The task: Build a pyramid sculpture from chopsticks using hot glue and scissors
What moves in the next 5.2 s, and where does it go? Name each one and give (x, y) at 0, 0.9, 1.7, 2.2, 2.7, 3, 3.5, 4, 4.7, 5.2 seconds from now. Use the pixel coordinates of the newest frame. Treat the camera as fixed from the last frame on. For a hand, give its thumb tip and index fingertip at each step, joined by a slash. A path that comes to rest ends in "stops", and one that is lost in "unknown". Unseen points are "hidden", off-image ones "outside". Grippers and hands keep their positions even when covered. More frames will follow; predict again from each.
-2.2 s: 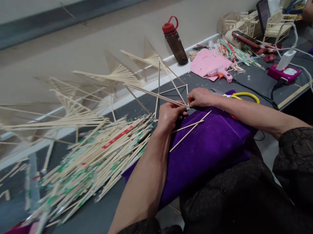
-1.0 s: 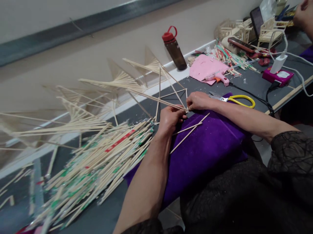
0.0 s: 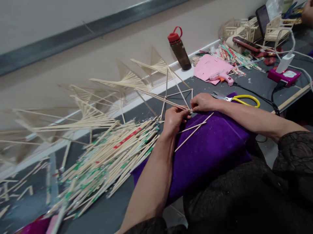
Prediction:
left hand: (191, 111)/(188, 109) (192, 113)/(189, 110) (180, 112)/(178, 110) (183, 115)/(181, 111) (184, 116)/(184, 114) (181, 111)/(180, 116) (183, 108)/(179, 109) (189, 110)/(188, 109) (191, 111)/(188, 109) (192, 111)/(189, 109)
right hand: (194, 110)/(192, 109) (195, 110)/(193, 109) (197, 109)/(197, 109) (197, 105)/(196, 107) (193, 105)/(195, 104) (193, 104)/(197, 105) (197, 107)/(196, 108) (194, 108)/(194, 109) stops

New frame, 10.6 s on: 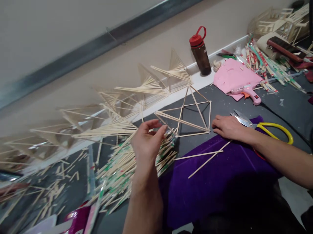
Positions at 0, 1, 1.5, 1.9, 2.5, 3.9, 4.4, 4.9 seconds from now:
chopstick pyramid frame: (188, 116) (195, 116) (195, 117) (195, 116) (194, 114) (188, 118) stops
single wooden chopstick: (199, 155) (199, 155) (199, 155) (199, 155) (199, 155) (205, 164) (208, 136) (169, 102)
left hand: (166, 125)/(160, 123) (172, 117)/(172, 113) (163, 103)/(162, 103) (164, 103)/(163, 104) (168, 104)/(164, 101) (171, 147)/(175, 146) (199, 154)/(203, 152) (189, 137)/(186, 132)
right hand: (214, 130)/(214, 128) (215, 128)/(216, 129) (215, 128)/(216, 129) (215, 127)/(215, 128) (214, 127)/(214, 127) (221, 150)/(221, 151) (209, 129)/(213, 129) (177, 116)/(176, 118)

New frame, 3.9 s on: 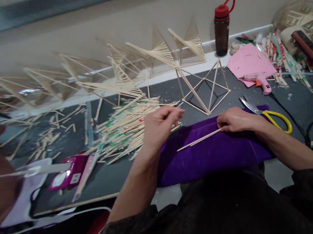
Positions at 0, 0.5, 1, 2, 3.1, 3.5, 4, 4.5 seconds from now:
single wooden chopstick: (206, 136) (221, 104) (194, 61) (193, 89) (192, 89) (192, 89) (192, 91) (192, 91)
left hand: (181, 111)/(183, 112) (205, 124)/(208, 124) (198, 107)/(194, 103) (209, 110)/(206, 105) (211, 110)/(207, 109) stops
right hand: (223, 128)/(222, 129) (224, 96)/(226, 99) (195, 79)/(194, 81) (195, 86)/(191, 88) stops

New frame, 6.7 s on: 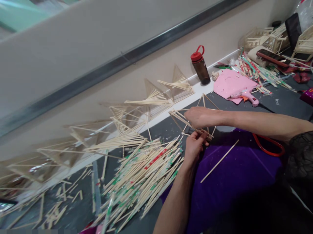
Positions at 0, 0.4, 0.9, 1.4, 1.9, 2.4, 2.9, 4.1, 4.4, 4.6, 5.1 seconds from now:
right hand: (194, 124)/(191, 125) (178, 111)/(179, 115) (177, 109)/(174, 115) (177, 109)/(173, 113) (177, 109)/(173, 113) (178, 109)/(173, 114) (178, 108)/(173, 113) (177, 110)/(172, 114) stops

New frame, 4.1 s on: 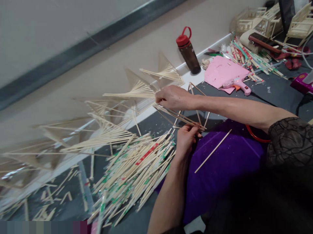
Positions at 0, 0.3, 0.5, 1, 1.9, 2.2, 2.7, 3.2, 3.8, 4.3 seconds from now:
single wooden chopstick: (213, 151) (213, 151) (213, 151) (213, 151) (213, 151) (213, 151) (213, 151) (213, 151) (213, 151) (198, 171)
left hand: (200, 125)/(200, 125) (200, 125)/(200, 126) (199, 125)/(200, 126) (200, 125)/(199, 126) (200, 124)/(200, 125) (200, 124)/(199, 128) (201, 123)/(201, 126) (201, 123)/(201, 126) (193, 130)/(193, 127) (218, 149)/(213, 144)
right hand: (163, 101)/(159, 106) (163, 101)/(158, 106) (163, 102)/(159, 106) (161, 102)/(158, 106) (163, 101)/(161, 105) (186, 117)/(186, 120) (206, 124)/(204, 126) (205, 124)/(204, 125) (208, 122)/(206, 124) (215, 140)/(215, 138)

